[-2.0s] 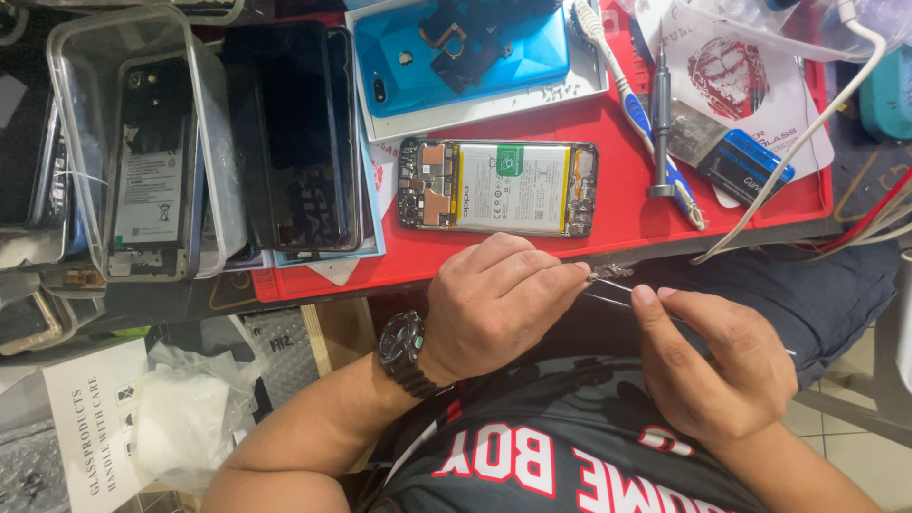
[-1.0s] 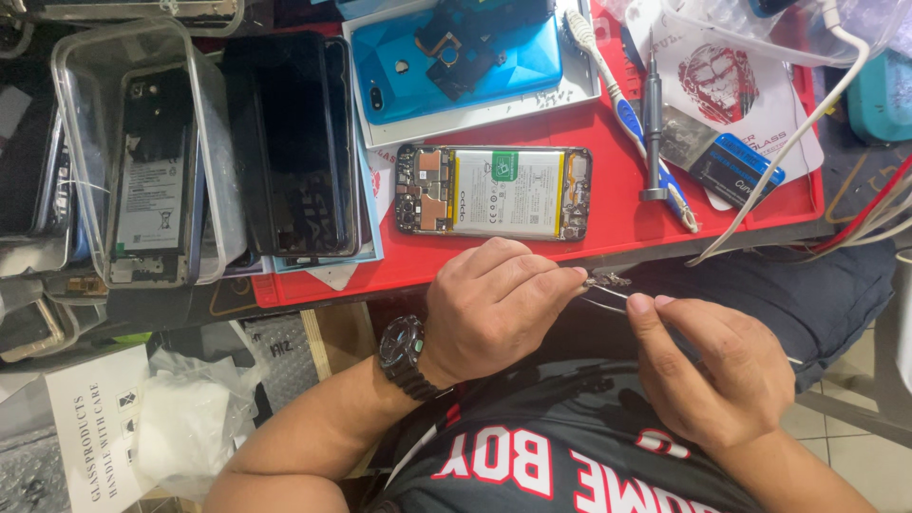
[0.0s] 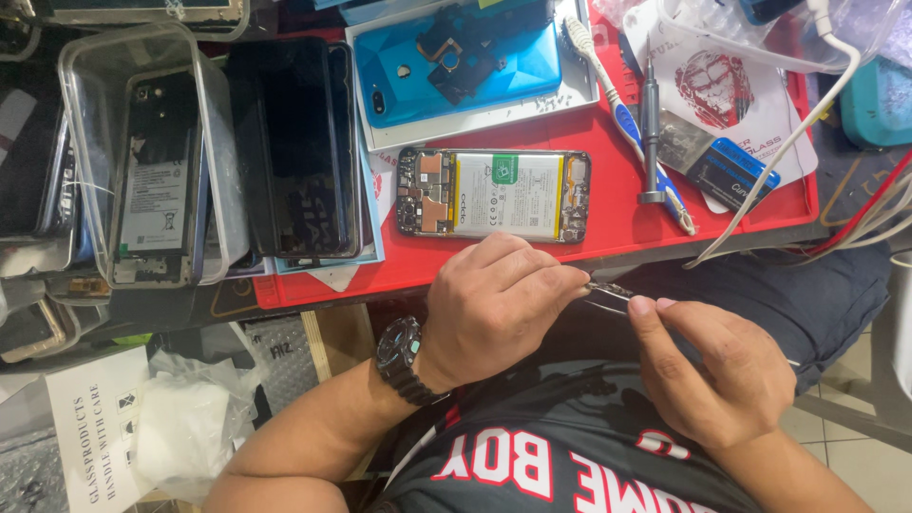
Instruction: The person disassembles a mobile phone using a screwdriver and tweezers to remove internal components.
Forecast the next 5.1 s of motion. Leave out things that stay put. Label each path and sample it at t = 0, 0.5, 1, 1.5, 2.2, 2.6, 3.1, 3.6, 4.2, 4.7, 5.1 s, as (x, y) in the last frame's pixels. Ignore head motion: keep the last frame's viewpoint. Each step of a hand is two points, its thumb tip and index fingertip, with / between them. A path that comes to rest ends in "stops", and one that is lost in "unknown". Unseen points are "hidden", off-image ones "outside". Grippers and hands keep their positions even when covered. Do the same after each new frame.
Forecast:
metal tweezers: (624, 302) (637, 301) (634, 306) (632, 306) (629, 299) (631, 306) (625, 305) (633, 301) (628, 304) (692, 372) (654, 391)
left hand: (581, 287)/(575, 278) (582, 287)/(576, 278) (579, 284)/(580, 276) (577, 285)/(583, 276) (576, 286)/(582, 277) (574, 286)/(581, 275) (572, 287)/(581, 277) (582, 283)/(577, 275) (582, 285)/(580, 278) (580, 302)/(591, 293) (591, 319)/(593, 292)
right hand: (663, 314)/(638, 297) (675, 313)/(656, 295) (668, 317)/(652, 302) (671, 317)/(646, 300) (658, 312)/(645, 293) (664, 311)/(646, 302) (663, 319)/(639, 300) (659, 308)/(648, 296) (659, 318)/(641, 299) (642, 314)/(668, 279) (651, 315)/(640, 304)

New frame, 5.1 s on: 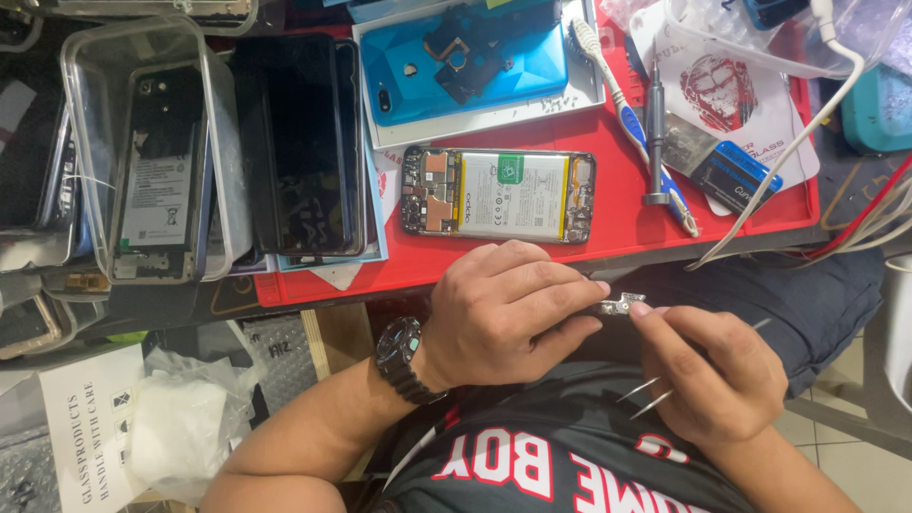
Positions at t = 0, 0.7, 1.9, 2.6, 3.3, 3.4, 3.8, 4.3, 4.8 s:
metal tweezers: (656, 392) (655, 395) (677, 320) (624, 294) (625, 288) (628, 292) (626, 294) (625, 288) (621, 312)
small phone circuit board: (620, 304) (622, 299) (604, 275) (597, 258) (602, 259) (601, 262) (597, 262) (604, 254) (608, 249)
left hand: (594, 320)/(596, 293) (585, 312)/(572, 306) (580, 285)/(568, 276) (573, 276)/(570, 265) (579, 275)/(575, 259) (580, 274)/(575, 261) (582, 275)/(577, 266) (583, 274)/(580, 262) (585, 263)/(581, 261)
right hand: (652, 316)/(642, 305) (656, 324)/(645, 312) (670, 326)/(699, 310) (659, 315)/(640, 298) (676, 327)/(643, 289) (677, 332)/(650, 292) (667, 329)/(643, 295) (653, 323)/(643, 290) (619, 344)/(622, 299)

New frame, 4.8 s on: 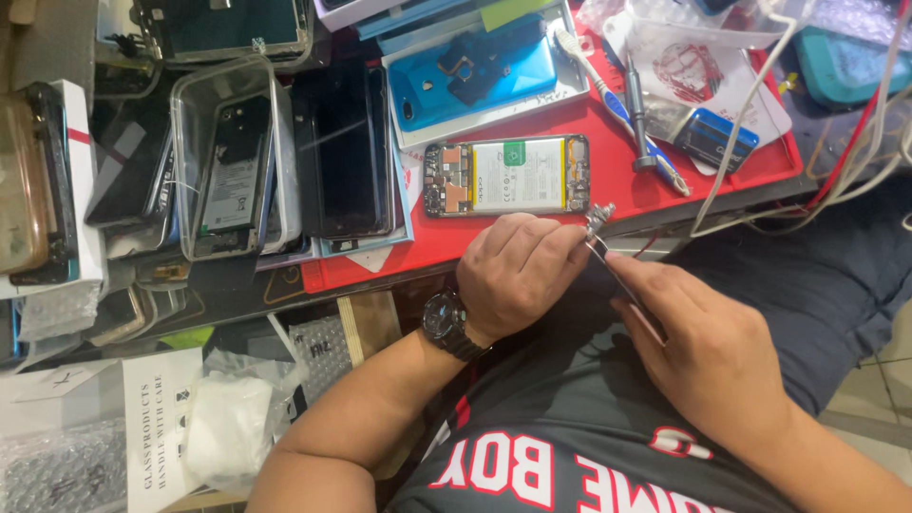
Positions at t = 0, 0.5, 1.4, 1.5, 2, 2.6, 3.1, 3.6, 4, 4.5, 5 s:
metal tweezers: (616, 275) (617, 282) (638, 254) (638, 253) (638, 256) (634, 256) (640, 253) stops
small phone circuit board: (598, 218) (602, 220) (606, 229) stops
right hand: (617, 308)/(614, 260) (617, 312)/(613, 264) (673, 287)/(635, 255) (674, 291)/(636, 256) (663, 291)/(631, 255) (665, 286)/(626, 255) (672, 292)/(632, 258) (669, 290)/(633, 254) (668, 291)/(633, 256) (670, 294)/(633, 257) (673, 297)/(639, 258)

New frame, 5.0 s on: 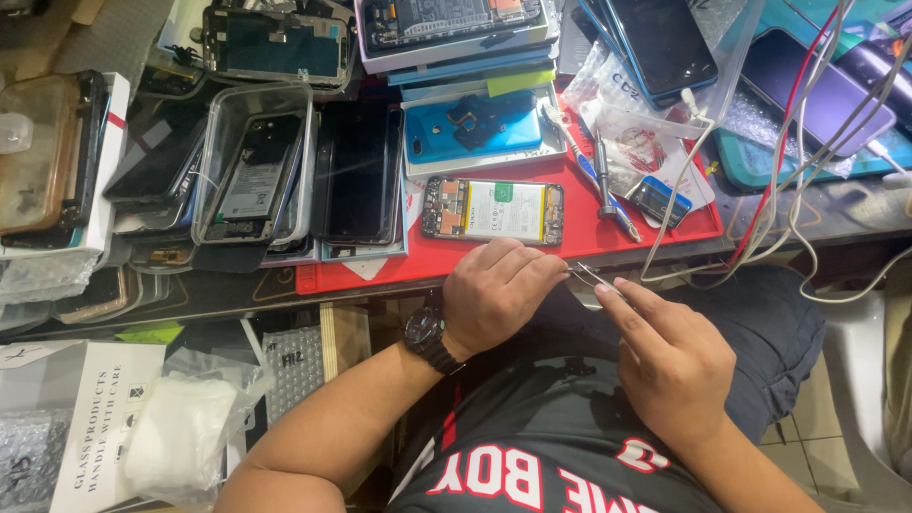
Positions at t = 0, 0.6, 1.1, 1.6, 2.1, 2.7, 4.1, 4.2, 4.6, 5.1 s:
metal tweezers: (607, 286) (603, 275) (601, 276) (601, 276) (597, 271) (595, 280) (591, 276) (590, 277) (596, 281) (600, 284)
right hand: (634, 326)/(603, 288) (641, 314)/(605, 276) (645, 313)/(605, 276) (639, 311)/(602, 278) (625, 302)/(595, 274) (622, 306)/(594, 285) (632, 316)/(599, 277) (631, 312)/(599, 277) (635, 322)/(605, 283) (635, 320)/(603, 287)

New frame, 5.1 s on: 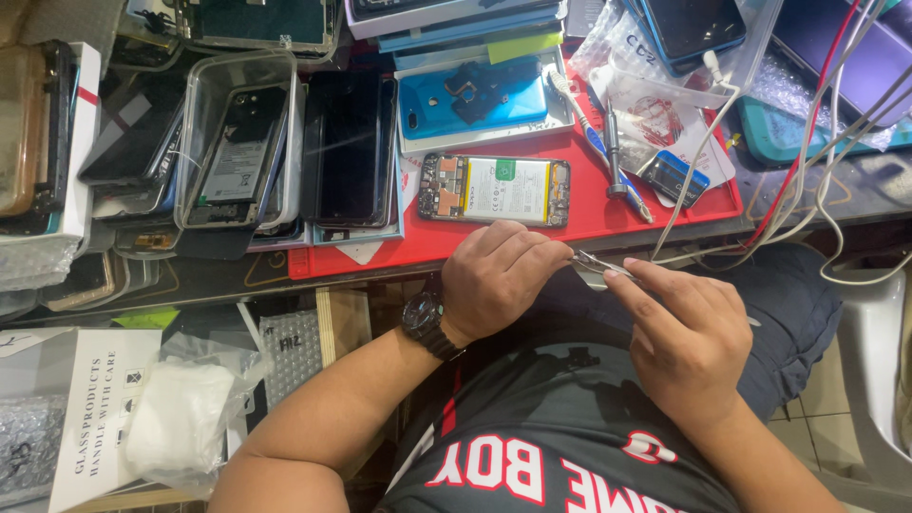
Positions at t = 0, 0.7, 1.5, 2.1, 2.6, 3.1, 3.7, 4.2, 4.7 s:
right hand: (648, 306)/(613, 272) (632, 297)/(604, 265) (614, 288)/(606, 269) (643, 300)/(624, 274) (644, 315)/(617, 277) (641, 314)/(610, 277) (645, 312)/(612, 275) (636, 299)/(621, 274) (642, 314)/(612, 280)

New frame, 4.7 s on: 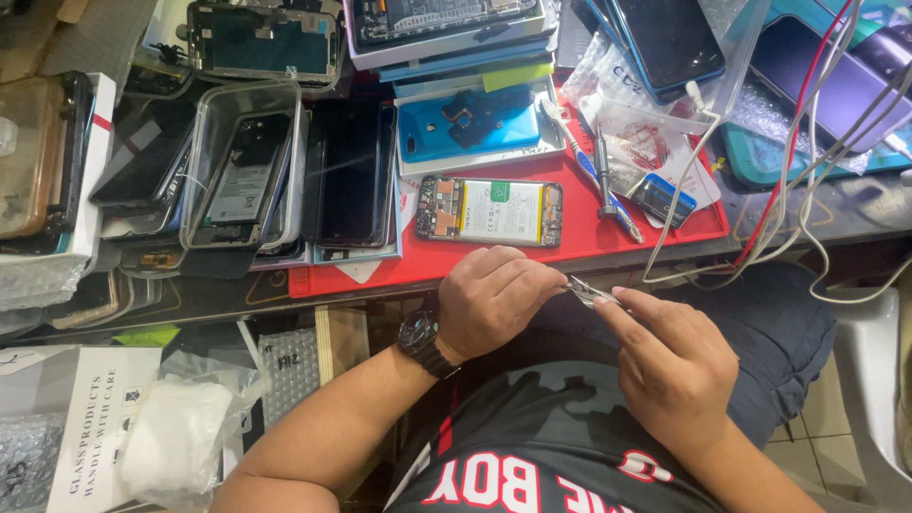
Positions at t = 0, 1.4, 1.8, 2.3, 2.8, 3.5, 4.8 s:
metal tweezers: (601, 295) (605, 299) (602, 301) (620, 306) (630, 364) stops
small phone circuit board: (580, 286) (577, 289) (578, 295) (586, 308) (576, 328) (581, 315) (585, 310)
left hand: (562, 283)/(553, 277) (560, 287)/(554, 281) (560, 292)/(553, 283) (565, 305)/(555, 297) (565, 325)/(552, 314) (568, 325)/(554, 311) (556, 307)/(558, 304)
right hand: (634, 332)/(603, 298) (632, 334)/(598, 299) (635, 335)/(601, 302) (613, 320)/(635, 307) (594, 338)/(596, 320) (598, 325)/(601, 312) (590, 329)/(606, 302)

